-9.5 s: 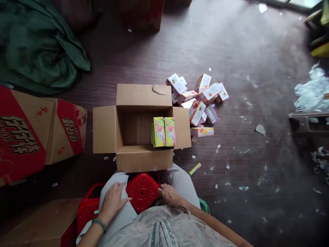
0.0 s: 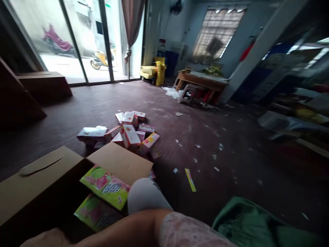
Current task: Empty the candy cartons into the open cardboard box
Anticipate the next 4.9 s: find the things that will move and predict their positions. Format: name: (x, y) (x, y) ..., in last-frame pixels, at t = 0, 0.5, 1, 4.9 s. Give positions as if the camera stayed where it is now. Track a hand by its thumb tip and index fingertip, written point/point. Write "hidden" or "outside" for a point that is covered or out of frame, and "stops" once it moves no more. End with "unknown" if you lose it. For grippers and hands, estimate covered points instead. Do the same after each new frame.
green and pink candy carton: (106, 186) (106, 186) (106, 186) outside

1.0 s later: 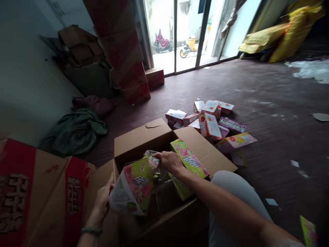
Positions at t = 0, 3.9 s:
green and pink candy carton: (189, 158) (142, 185)
left hand: (120, 176)/(121, 181) (130, 166)/(137, 169)
right hand: (156, 154)/(158, 159) (146, 161)/(154, 164)

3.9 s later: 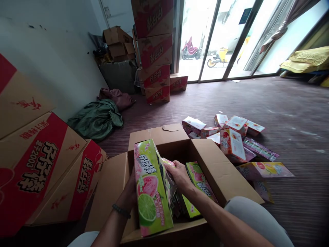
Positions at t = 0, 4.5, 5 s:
green and pink candy carton: (152, 187) (146, 183) (139, 190)
left hand: (147, 164)/(153, 168) (131, 162)/(138, 163) unknown
right hand: (163, 164)/(169, 169) (162, 167)/(164, 176) (163, 166)/(168, 174)

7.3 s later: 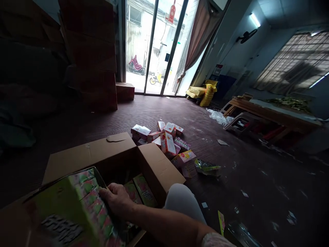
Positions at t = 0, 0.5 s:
green and pink candy carton: (64, 214) (86, 227)

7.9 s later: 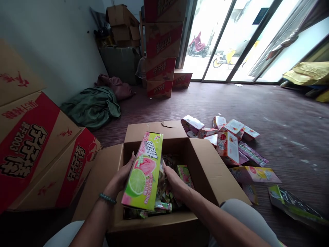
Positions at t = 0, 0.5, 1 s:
green and pink candy carton: hidden (135, 168) (163, 170)

